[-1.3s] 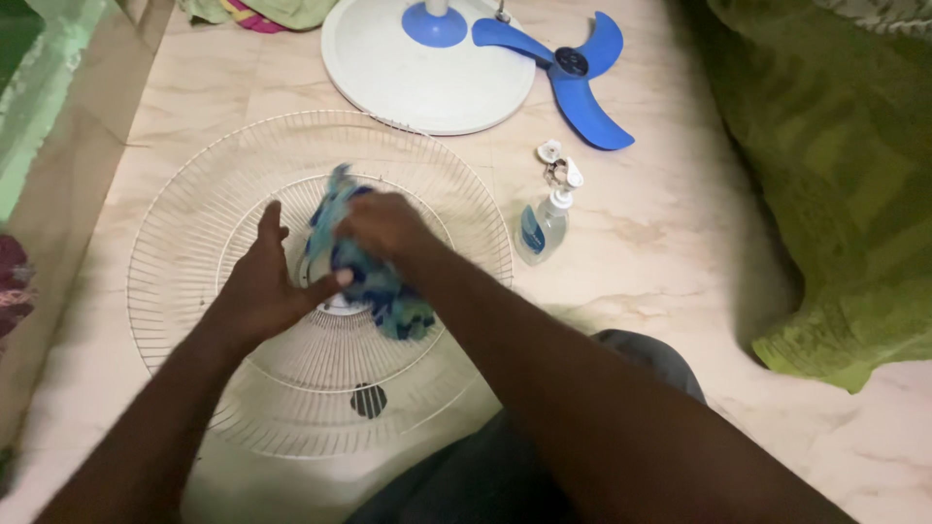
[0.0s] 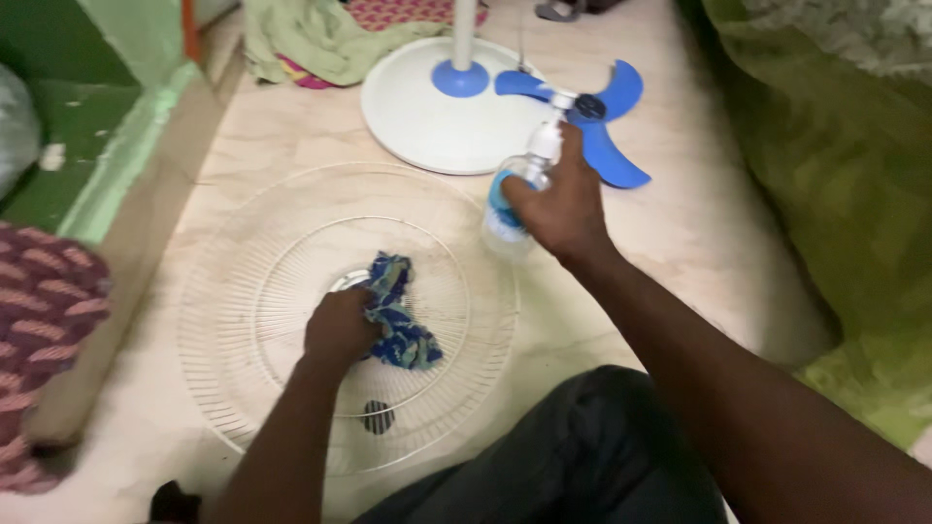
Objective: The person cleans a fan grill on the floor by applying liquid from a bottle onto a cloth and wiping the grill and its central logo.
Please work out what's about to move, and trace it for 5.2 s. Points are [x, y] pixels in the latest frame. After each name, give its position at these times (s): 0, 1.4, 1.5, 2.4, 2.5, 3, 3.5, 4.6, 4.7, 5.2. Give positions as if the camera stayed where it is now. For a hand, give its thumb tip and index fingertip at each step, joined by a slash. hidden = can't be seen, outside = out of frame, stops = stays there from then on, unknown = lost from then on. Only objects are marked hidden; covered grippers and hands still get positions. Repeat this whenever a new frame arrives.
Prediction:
blue patterned cloth: [393, 313] [363, 292] [368, 288] [423, 261] [434, 257] [454, 199] [426, 222] [374, 233] [364, 239] [360, 236]
clear pump bottle: [521, 192] [417, 340] [409, 306] [604, 284] [630, 302] stops
white wire fan grill: [352, 306] [352, 306] [352, 306] [352, 306] [352, 306] [352, 306] [352, 306] [273, 274] [256, 277] [282, 286]
left hand: [384, 327]/[373, 302] [368, 298]/[354, 275] [368, 295]/[352, 272] [420, 262]/[399, 251] [431, 256]/[414, 247] [446, 204]/[466, 192] [357, 290]/[319, 260] [299, 267]/[265, 242] [324, 265]/[290, 242] [352, 283]/[325, 254]
right hand: [508, 186]/[557, 122] [403, 355]/[371, 247] [407, 332]/[394, 209] [589, 313]/[639, 297] [577, 310]/[607, 310] [445, 193]/[438, 205] [435, 260]/[426, 224] [393, 271]/[375, 249] [386, 284]/[367, 258] [371, 259]/[362, 243]

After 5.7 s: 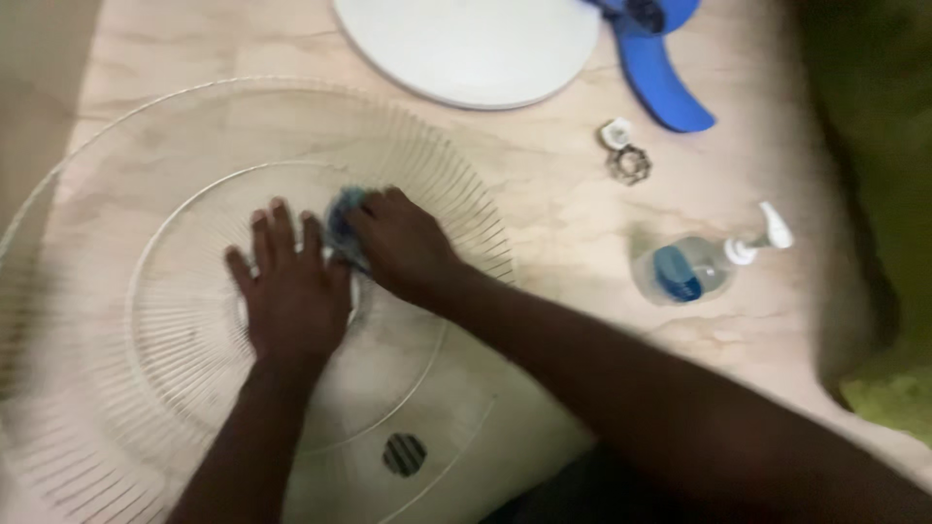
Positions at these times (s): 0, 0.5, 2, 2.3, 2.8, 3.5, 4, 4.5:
blue patterned cloth: [345, 226] [358, 305] [381, 200] [403, 325] [403, 334] [390, 289] [382, 353] [393, 336]
white wire fan grill: [296, 303] [296, 306] [330, 321] [338, 316] [339, 304] [338, 306] [321, 303] [325, 296]
left hand: [344, 257]/[308, 214] [344, 257]/[307, 215] [352, 318]/[279, 258] [353, 312]/[287, 252] [354, 300]/[281, 244] [356, 304]/[285, 244] [353, 293]/[279, 237] [359, 295]/[287, 238]
right hand: [359, 259]/[350, 232] [382, 322]/[373, 296] [408, 244]/[402, 218] [418, 366]/[417, 334] [419, 350]/[416, 332] [413, 295]/[415, 283] [411, 358]/[412, 327] [415, 349]/[418, 324]

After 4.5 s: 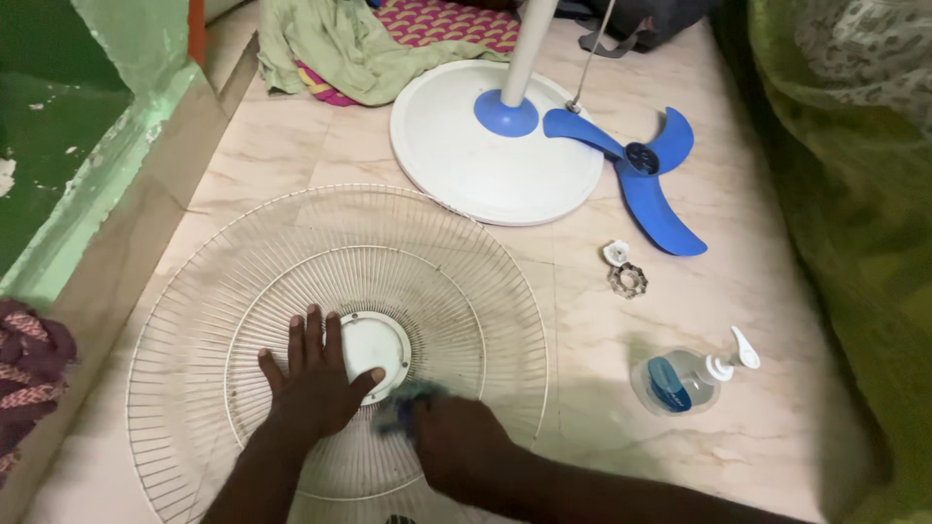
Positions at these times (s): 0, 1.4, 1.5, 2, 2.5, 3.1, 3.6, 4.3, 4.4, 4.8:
blue patterned cloth: [406, 409] [401, 257] [407, 297] [344, 266] [433, 326] [439, 364] [437, 384] [428, 427] [435, 380] [428, 370]
right hand: [425, 423]/[429, 401] [416, 286]/[419, 265] [417, 317]/[426, 307] [372, 276]/[360, 258] [445, 340]/[441, 318] [451, 364]/[449, 350] [451, 391]/[459, 369] [447, 441]/[449, 404] [444, 386]/[446, 359] [436, 394]/[443, 364]

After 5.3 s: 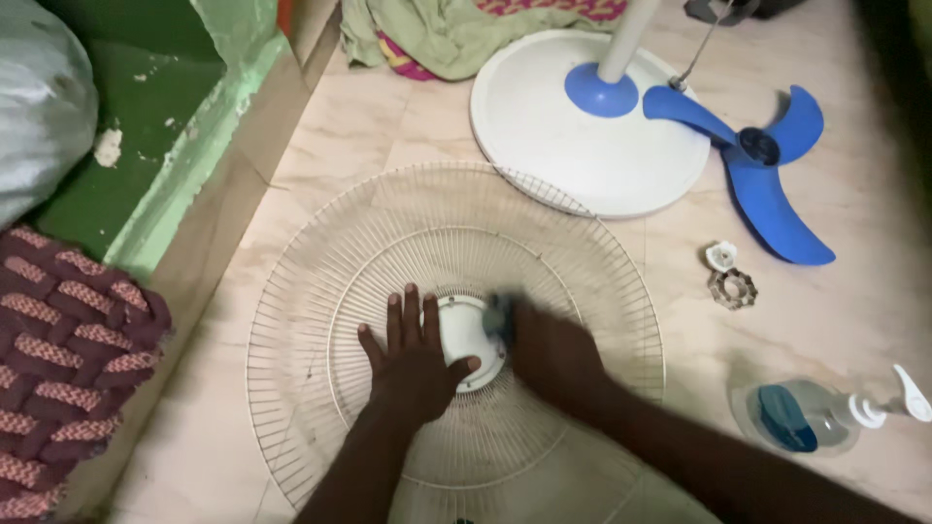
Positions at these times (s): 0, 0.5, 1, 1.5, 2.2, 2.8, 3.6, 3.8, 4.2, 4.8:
blue patterned cloth: [502, 319] [516, 290] [520, 269] [520, 244] [514, 270] [520, 315] [517, 393] [539, 269] [539, 319] [530, 295]
right hand: [517, 340]/[527, 319] [529, 321]/[536, 292] [532, 297]/[542, 270] [533, 273]/[535, 247] [524, 283]/[541, 276] [536, 342]/[547, 316] [539, 399]/[528, 369] [554, 298]/[563, 283] [549, 349]/[552, 338] [543, 310]/[552, 295]

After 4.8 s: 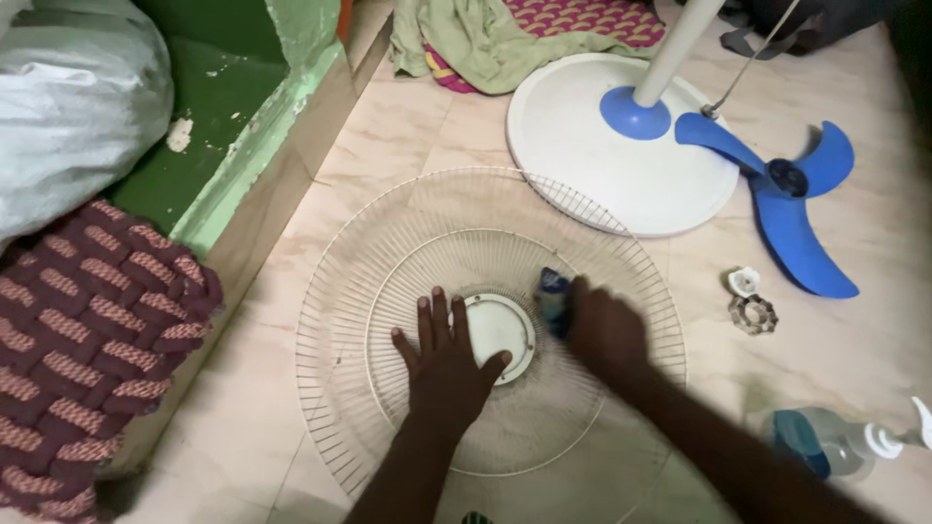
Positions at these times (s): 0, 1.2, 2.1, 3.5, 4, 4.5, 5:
blue patterned cloth: [553, 301] [528, 356] [512, 356] [566, 263] [551, 311] [544, 342] [550, 339]
white wire fan grill: [486, 338] [477, 325] [476, 320] [479, 325] [487, 328] stops
left hand: [510, 357]/[456, 299] [505, 377]/[491, 303] [495, 371]/[494, 302] [516, 370]/[498, 309] [518, 375]/[503, 315] stops
right hand: [565, 317]/[574, 303] [540, 367]/[536, 337] [527, 382]/[530, 362] [561, 306]/[575, 284] [556, 329]/[577, 318] [556, 347]/[564, 325] [565, 356]/[572, 332]

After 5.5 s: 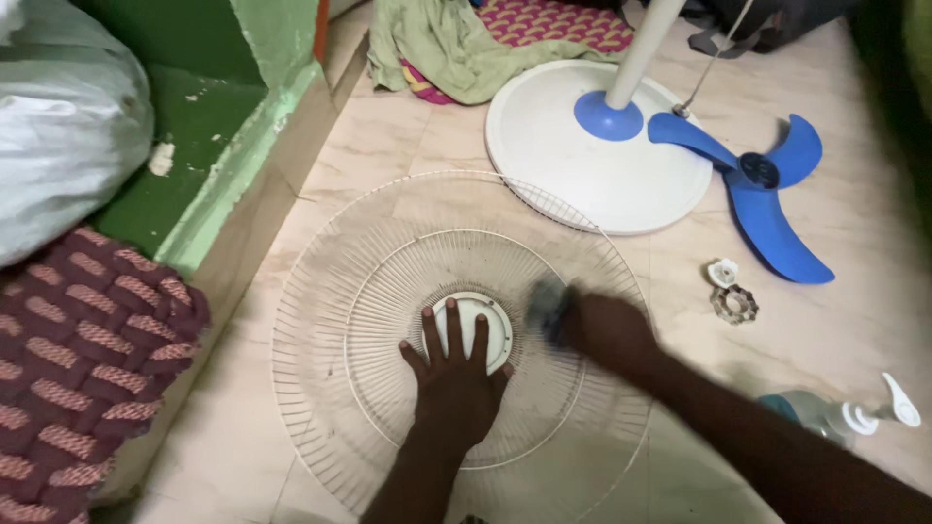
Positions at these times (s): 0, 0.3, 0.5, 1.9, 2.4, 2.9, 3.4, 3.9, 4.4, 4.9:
blue patterned cloth: [550, 310] [510, 398] [525, 378] [522, 317] [521, 305] [515, 328] [518, 332] [513, 338] [510, 357] [511, 364]
left hand: [508, 370]/[483, 317] [497, 376]/[476, 313] [496, 380]/[471, 307] [502, 380]/[451, 309] [505, 381]/[450, 308] [505, 373]/[445, 310] stops
right hand: [543, 356]/[560, 343] [523, 444]/[530, 422] [536, 381]/[547, 371] [531, 365]/[547, 362] [536, 350]/[548, 344] [535, 372]/[543, 363] [533, 376]/[546, 365] [528, 369]/[537, 368] [526, 391]/[537, 388] [522, 406]/[531, 393]

